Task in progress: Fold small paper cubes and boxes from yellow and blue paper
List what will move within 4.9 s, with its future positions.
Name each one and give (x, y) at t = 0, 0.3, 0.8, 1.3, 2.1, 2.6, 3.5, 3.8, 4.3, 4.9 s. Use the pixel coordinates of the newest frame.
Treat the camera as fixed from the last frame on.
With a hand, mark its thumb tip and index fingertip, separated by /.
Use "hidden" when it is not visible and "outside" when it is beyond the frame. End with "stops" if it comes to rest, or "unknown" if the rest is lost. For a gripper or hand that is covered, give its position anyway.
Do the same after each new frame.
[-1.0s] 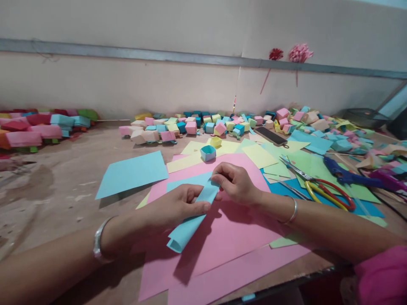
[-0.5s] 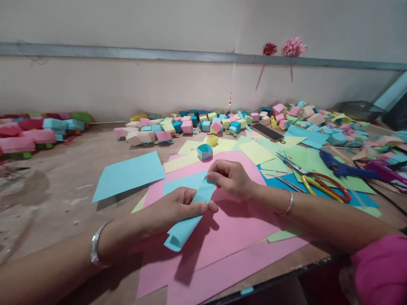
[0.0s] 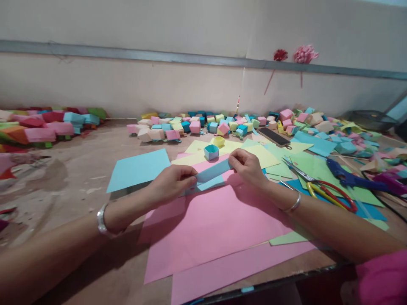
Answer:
light blue paper strip: (209, 174) (199, 192) (198, 204) (200, 201) (203, 200) (202, 200) (189, 208) stops
light blue paper strip: (209, 184) (209, 184) (209, 184) (209, 184) (209, 184) (209, 184) (198, 182) stops
left hand: (200, 179)/(198, 185) (187, 198)/(190, 198) (188, 202)/(193, 204) (196, 209)/(197, 212) (182, 231)/(182, 238) (172, 249)/(166, 261) (191, 192)/(190, 187) (187, 188)/(186, 196) (187, 196)/(184, 200) (184, 185)/(187, 188)
right hand: (230, 160)/(231, 164) (223, 182)/(220, 183) (220, 193)/(221, 195) (223, 193)/(225, 197) (218, 220)/(220, 224) (245, 220)/(243, 226) (222, 182)/(223, 189) (215, 187)/(218, 189) (215, 191)/(218, 191) (220, 179)/(214, 177)

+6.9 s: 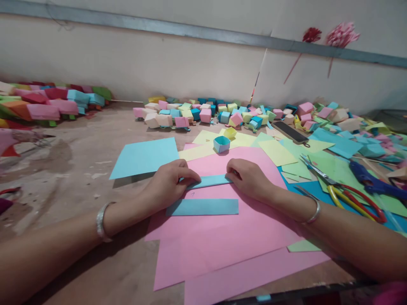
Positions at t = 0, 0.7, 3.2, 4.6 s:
small yellow paper box: (230, 133) (230, 133) hidden (185, 162)
left hand: (192, 179)/(200, 182) (205, 190)/(211, 193) (190, 180)/(197, 174) (185, 166)/(189, 166)
right hand: (230, 174)/(230, 176) (222, 180)/(224, 183) unknown

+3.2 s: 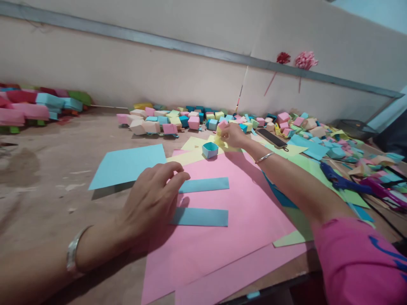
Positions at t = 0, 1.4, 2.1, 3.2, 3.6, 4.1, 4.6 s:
small yellow paper box: hidden (175, 168) (174, 169) (173, 181) (174, 182) (176, 174) (173, 171)
left hand: (180, 186)/(187, 180) (175, 173)/(178, 173) (181, 171)/(179, 170) (178, 176)/(181, 179) (178, 177)/(182, 180) (179, 170)/(179, 167) (181, 171)/(180, 164)

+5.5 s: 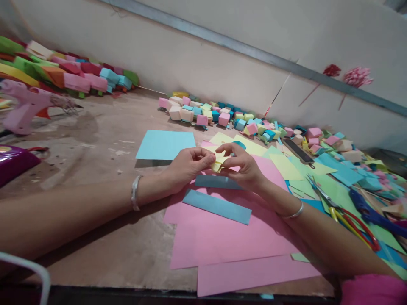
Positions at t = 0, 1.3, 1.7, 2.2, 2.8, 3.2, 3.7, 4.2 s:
left hand: (219, 156)/(213, 164) (204, 157)/(208, 149) (213, 165)/(213, 163) (212, 165)/(211, 161) (211, 166)/(215, 154) (193, 162)/(207, 148) stops
right hand: (216, 172)/(218, 175) (228, 162)/(218, 156) (219, 165)/(215, 166) (215, 167)/(214, 159) (213, 167)/(212, 151) (232, 161)/(216, 151) (216, 161)/(218, 165) (220, 160)/(217, 161)

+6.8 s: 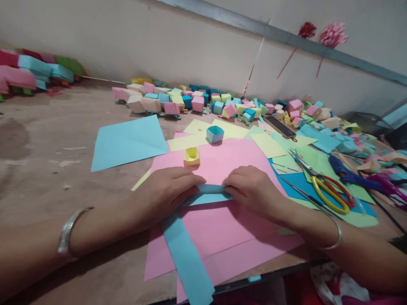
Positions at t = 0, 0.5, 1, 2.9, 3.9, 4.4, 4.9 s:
light blue paper strip: (186, 257) (180, 250) stops
left hand: (196, 186)/(203, 186) (190, 180)/(195, 187) (193, 184)/(198, 190) unknown
right hand: (226, 188)/(225, 190) (226, 179)/(224, 185) (226, 180)/(223, 185) (240, 190)/(238, 195) (239, 184)/(230, 181) (229, 188)/(232, 196) (227, 186)/(237, 193)

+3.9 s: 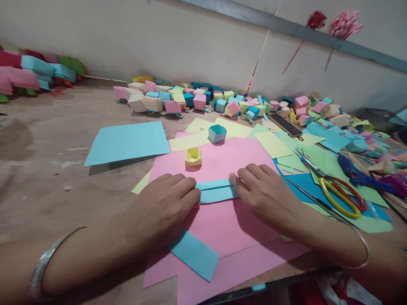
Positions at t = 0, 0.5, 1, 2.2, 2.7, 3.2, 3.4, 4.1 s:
light blue paper strip: (186, 249) (186, 249) (186, 249) (186, 249) (180, 261) (177, 267) (176, 270) (178, 248)
left hand: (194, 202)/(190, 208) (187, 202)/(184, 213) (188, 193)/(184, 201) (196, 201)/(191, 208) (189, 207)/(188, 217) unknown
right hand: (242, 186)/(233, 182) (232, 190)/(235, 198) (230, 188)/(241, 195) (232, 196)/(228, 198) (245, 199)/(246, 206) (250, 202)/(249, 209) (251, 202)/(249, 209) (242, 189)/(243, 197)

